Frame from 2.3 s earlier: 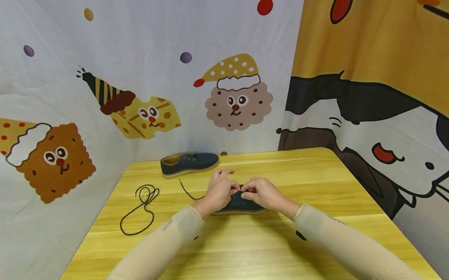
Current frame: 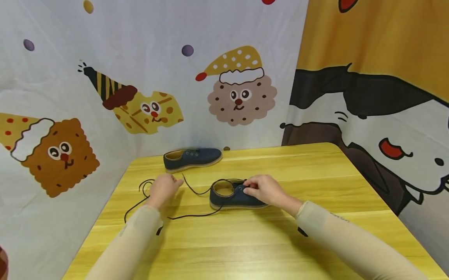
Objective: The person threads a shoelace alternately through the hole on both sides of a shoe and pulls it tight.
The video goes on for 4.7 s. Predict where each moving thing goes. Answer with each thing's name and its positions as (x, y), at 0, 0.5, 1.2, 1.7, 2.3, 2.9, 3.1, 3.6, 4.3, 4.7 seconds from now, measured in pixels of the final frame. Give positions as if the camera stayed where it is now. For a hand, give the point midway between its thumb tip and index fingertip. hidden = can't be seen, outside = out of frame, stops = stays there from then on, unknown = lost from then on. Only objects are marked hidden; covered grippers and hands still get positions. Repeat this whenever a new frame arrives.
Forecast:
black shoelace: (208, 213) (208, 191) (205, 187) (225, 179) (236, 179) (237, 178) (238, 177) (239, 178) (236, 182) (221, 171)
left hand: (178, 187) (186, 180) (190, 159) (221, 173) (236, 181) (237, 182) (237, 181) (238, 179) (237, 179) (194, 161)
right hand: (245, 190) (245, 191) (244, 182) (242, 178) (242, 178) (242, 179) (242, 178) (242, 179) (241, 181) (242, 183)

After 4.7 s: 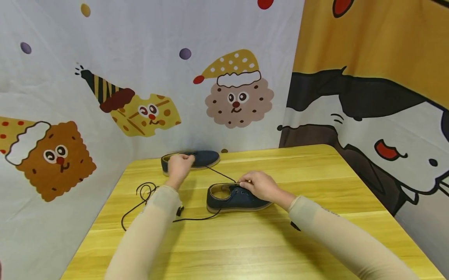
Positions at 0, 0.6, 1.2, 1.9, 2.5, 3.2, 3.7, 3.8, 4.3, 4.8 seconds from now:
navy blue shoe: (239, 199) (239, 199) (239, 199) (239, 198) (247, 186) (255, 161) stops
navy blue shoe: (196, 160) (196, 160) (196, 160) (196, 160) (196, 160) (196, 160) (196, 160) (188, 160) (184, 166) (201, 177)
black shoelace: (219, 173) (203, 182) (203, 187) (225, 183) stops
left hand: (192, 164) (152, 182) (167, 182) (208, 197) (211, 203) (209, 204) (185, 168) (180, 164) (174, 170) (188, 184)
right hand: (240, 185) (241, 186) (239, 188) (241, 196) (250, 183) (258, 159) (255, 157) (256, 156) (264, 171) (267, 176)

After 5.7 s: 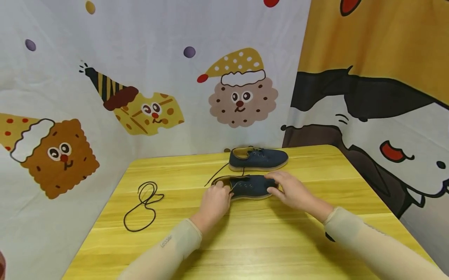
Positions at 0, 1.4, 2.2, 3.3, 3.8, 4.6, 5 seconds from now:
navy blue shoe: (244, 187) (242, 192) (254, 192) (253, 192) (256, 191) (253, 189) (252, 188)
black shoelace: (144, 204) (145, 203) (149, 200) (191, 189) (196, 199) (217, 205) (219, 206)
left hand: (231, 194) (137, 193) (140, 181) (198, 162) (244, 194) (271, 195) (270, 192)
right hand: (268, 183) (263, 191) (279, 193) (263, 189) stops

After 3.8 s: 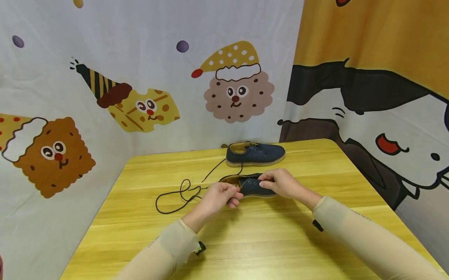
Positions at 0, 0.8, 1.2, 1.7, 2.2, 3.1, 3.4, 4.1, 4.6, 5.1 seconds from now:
black shoelace: (186, 198) (208, 204) (210, 205) (209, 204) (242, 213) (239, 206) (239, 207) (236, 202) (235, 203) (239, 204)
left hand: (240, 190) (267, 190) (266, 187) (258, 187) (252, 179) (256, 176) (256, 179) (253, 149) (258, 172) (252, 177)
right hand: (260, 184) (263, 185) (262, 185) (261, 185) (263, 184) (261, 186) (262, 185) (262, 179) (257, 174) (257, 169)

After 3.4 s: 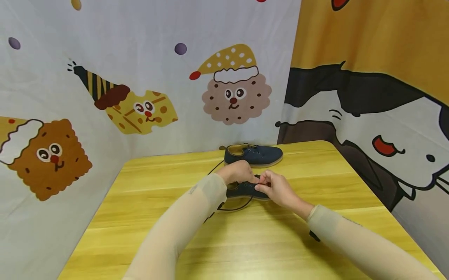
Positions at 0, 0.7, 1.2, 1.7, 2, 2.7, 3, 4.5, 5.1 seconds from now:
black shoelace: (237, 208) (234, 204) (233, 205) (237, 205) (239, 204) (239, 203) (238, 204) (219, 205) (256, 200)
left hand: (254, 180) (251, 151) (256, 174) (249, 178) (250, 178) (252, 177) (253, 175) (227, 139) (172, 153)
right hand: (260, 187) (260, 180) (255, 175) stops

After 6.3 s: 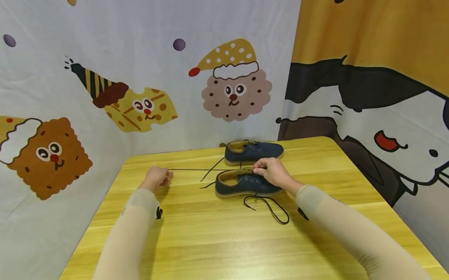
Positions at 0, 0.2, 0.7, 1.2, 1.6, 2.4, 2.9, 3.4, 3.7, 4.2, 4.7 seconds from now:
navy blue shoe: (249, 184) (249, 184) (250, 184) (249, 184) (249, 184) (253, 188) (257, 192) (247, 185) stops
black shoelace: (257, 198) (257, 197) (259, 197) (260, 197) (264, 197) (267, 198) (269, 202) (263, 201) stops
left hand: (169, 169) (168, 147) (216, 138) (193, 119) (243, 167) (254, 181) (261, 184) (244, 175) (242, 181) (246, 182) (248, 181)
right hand: (255, 171) (255, 171) (255, 172) (256, 172) (256, 171) (254, 180) (257, 182) stops

